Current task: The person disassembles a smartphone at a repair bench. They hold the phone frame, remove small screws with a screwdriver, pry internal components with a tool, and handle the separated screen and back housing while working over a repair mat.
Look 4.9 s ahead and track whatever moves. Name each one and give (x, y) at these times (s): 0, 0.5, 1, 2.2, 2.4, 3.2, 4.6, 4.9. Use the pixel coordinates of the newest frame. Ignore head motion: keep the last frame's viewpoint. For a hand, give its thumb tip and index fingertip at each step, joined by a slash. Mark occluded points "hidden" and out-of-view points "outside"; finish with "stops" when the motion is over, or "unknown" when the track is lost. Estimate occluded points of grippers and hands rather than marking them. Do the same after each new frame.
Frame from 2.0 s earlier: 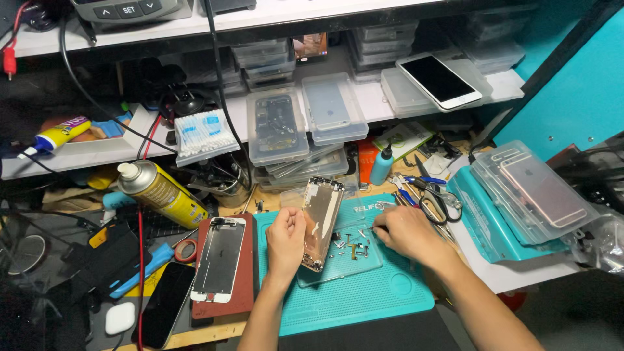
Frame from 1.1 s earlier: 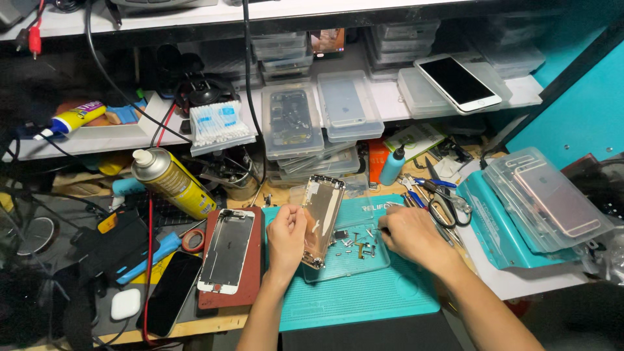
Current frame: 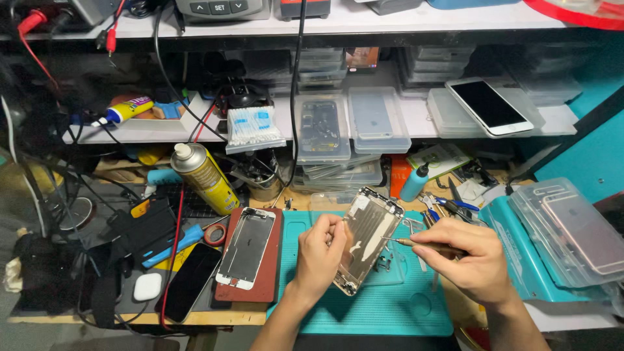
gold phone back housing: (366, 241) (370, 252) stops
brass precision screwdriver: (427, 247) (387, 242) (383, 242) (377, 250) (378, 250) (386, 240) (380, 241) (380, 241)
left hand: (342, 223)/(343, 226) (351, 231)/(352, 233) (355, 238)/(350, 235) (355, 242)/(350, 235) (355, 242)/(350, 237) (356, 239)/(351, 228) stops
right hand: (419, 250)/(416, 238) (388, 249)/(384, 233) (386, 249)/(379, 233) (384, 255)/(380, 244) (384, 255)/(380, 244) (389, 242)/(384, 233) (380, 247)/(378, 235) (380, 248)/(377, 236)

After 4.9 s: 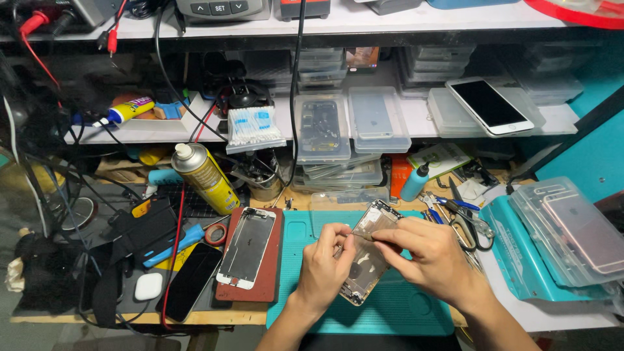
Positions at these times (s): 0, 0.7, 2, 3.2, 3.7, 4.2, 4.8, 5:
gold phone back housing: (369, 253) (368, 253) (364, 248) (362, 248) (361, 247) (359, 244) (375, 236) (386, 231)
brass precision screwdriver: (380, 240) (380, 240) (377, 237) (372, 243) (372, 242) (370, 243) (387, 226) (396, 226)
left hand: (353, 239)/(348, 229) (352, 239)/(346, 230) (345, 232)/(345, 224) (345, 230)/(347, 227) (344, 230)/(346, 227) (340, 229)/(341, 224) (357, 223)/(355, 214) (368, 219)/(368, 212)
right hand: (380, 247)/(377, 236) (380, 247)/(378, 237) (377, 245)/(375, 232) (368, 245)/(367, 232) (367, 246)/(367, 233) (362, 244)/(360, 227) (381, 226)/(382, 217) (390, 227)/(392, 217)

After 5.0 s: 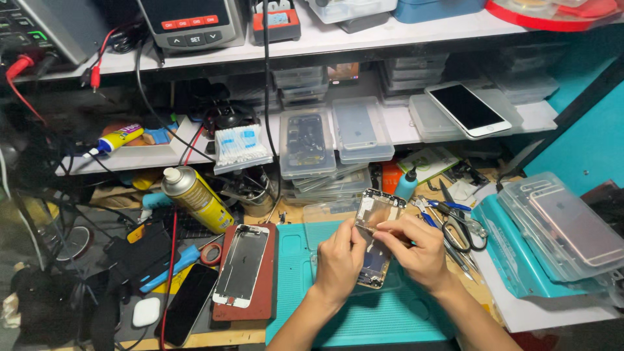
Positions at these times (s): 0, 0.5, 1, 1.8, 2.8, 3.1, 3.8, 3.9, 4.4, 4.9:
gold phone back housing: (375, 240) (385, 237) (387, 239) (339, 229) (324, 230) (324, 229) (328, 228) (327, 228) (334, 231) (341, 236)
brass precision screwdriver: (384, 234) (397, 235) (401, 237) (422, 243) (396, 247) (400, 244) (406, 243) (407, 242) (412, 241) (381, 251)
left hand: (357, 229)/(356, 221) (369, 227)/(368, 220) (369, 229)/(368, 219) (320, 222)/(324, 219) (312, 238)/(308, 215) (316, 240)/(319, 227) (322, 240)/(326, 235) (323, 239)/(326, 234) (336, 246)/(334, 235) (343, 257)/(337, 249)
right hand: (379, 235)/(380, 225) (388, 240)/(393, 227) (388, 237)/(392, 227) (413, 246)/(412, 237) (393, 251)/(393, 245) (400, 248)/(400, 241) (395, 253)/(396, 252) (394, 253)/(396, 251) (400, 244)/(394, 237) (379, 254)/(371, 247)

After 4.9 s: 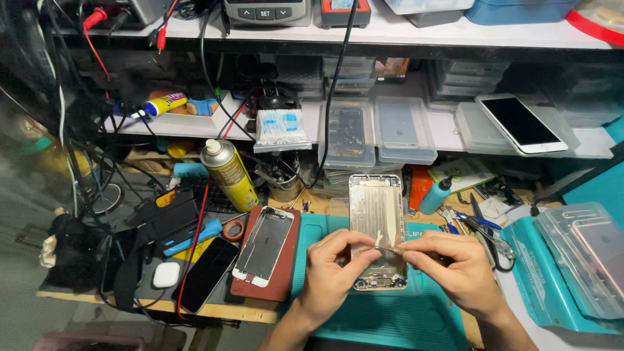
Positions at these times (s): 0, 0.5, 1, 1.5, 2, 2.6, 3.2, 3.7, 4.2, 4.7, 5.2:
gold phone back housing: (377, 232) (371, 231) (352, 223) (354, 223) (352, 223) (345, 222) (346, 227) stops
brass precision screwdriver: (414, 253) (427, 252) (440, 264) (433, 237) (416, 237) (405, 241) (399, 249) (403, 248) (401, 251) (404, 251) (422, 243)
left hand: (376, 254)/(371, 244) (367, 251)/(363, 242) (345, 230)/(346, 224) (346, 231)/(346, 223) (345, 231)/(337, 212) (335, 230)/(328, 212) (337, 235)/(332, 218) (338, 237)/(333, 220) (338, 237)/(334, 221) (338, 237)/(334, 221) (340, 236)/(339, 222)
right hand: (411, 257)/(404, 248) (419, 256)/(414, 242) (439, 255)/(422, 250) (419, 241)/(415, 237) (410, 241)/(411, 246) (408, 250)/(411, 266) (402, 256)/(408, 272) (405, 254)/(411, 268) (404, 257)/(403, 271) (407, 258)/(409, 274) (417, 245)/(417, 259)

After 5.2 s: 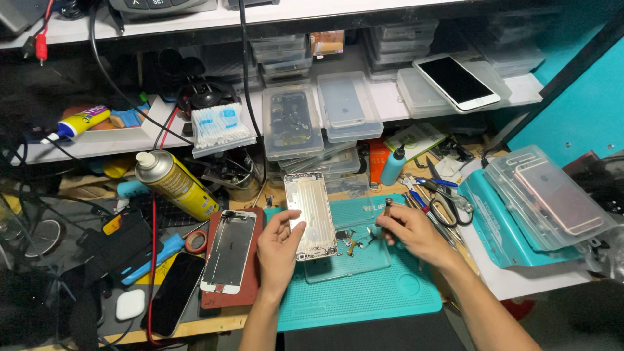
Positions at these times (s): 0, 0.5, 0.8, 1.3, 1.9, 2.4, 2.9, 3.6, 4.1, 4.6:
gold phone back housing: (311, 216) (310, 218) (309, 219) (312, 220) (310, 220) (312, 221) (351, 227) (341, 227) (317, 220) (320, 218)
brass precision screwdriver: (384, 216) (382, 218) (382, 220) (383, 226) (380, 219) (389, 212) (387, 215) (397, 206) (374, 211) (383, 226)
left hand: (302, 227)/(300, 212) (301, 227)/(299, 217) (302, 228)/(300, 219) (303, 229)/(302, 220) (302, 230)/(302, 221) (306, 230)/(306, 223) (350, 245)/(346, 231) (339, 242)/(335, 233) (313, 230)/(310, 223) (316, 229)/(313, 222)
right hand: (380, 219)/(382, 233) (379, 220)/(378, 221) (376, 220)/(376, 218) (379, 229)/(379, 232) (372, 221)/(371, 217) (386, 213)/(380, 211) (395, 207)/(384, 210) (400, 202)/(390, 206) (370, 211)/(371, 216) (378, 230)/(379, 232)

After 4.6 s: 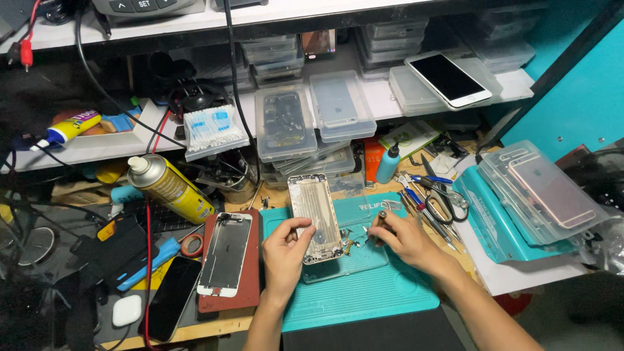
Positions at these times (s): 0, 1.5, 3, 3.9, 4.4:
gold phone back housing: (315, 218) (350, 231) (339, 211) (343, 221) (344, 221)
brass precision screwdriver: (378, 224) (382, 219) (366, 236) (375, 237) (375, 237)
left hand: (312, 230)/(309, 222) (347, 248)/(342, 240) (335, 224)/(333, 221) (336, 238)/(332, 233) (337, 238)/(335, 232)
right hand: (373, 229)/(375, 231) (376, 232)/(381, 214) (368, 244)/(369, 237) (367, 243)/(361, 228) (369, 243)/(362, 228)

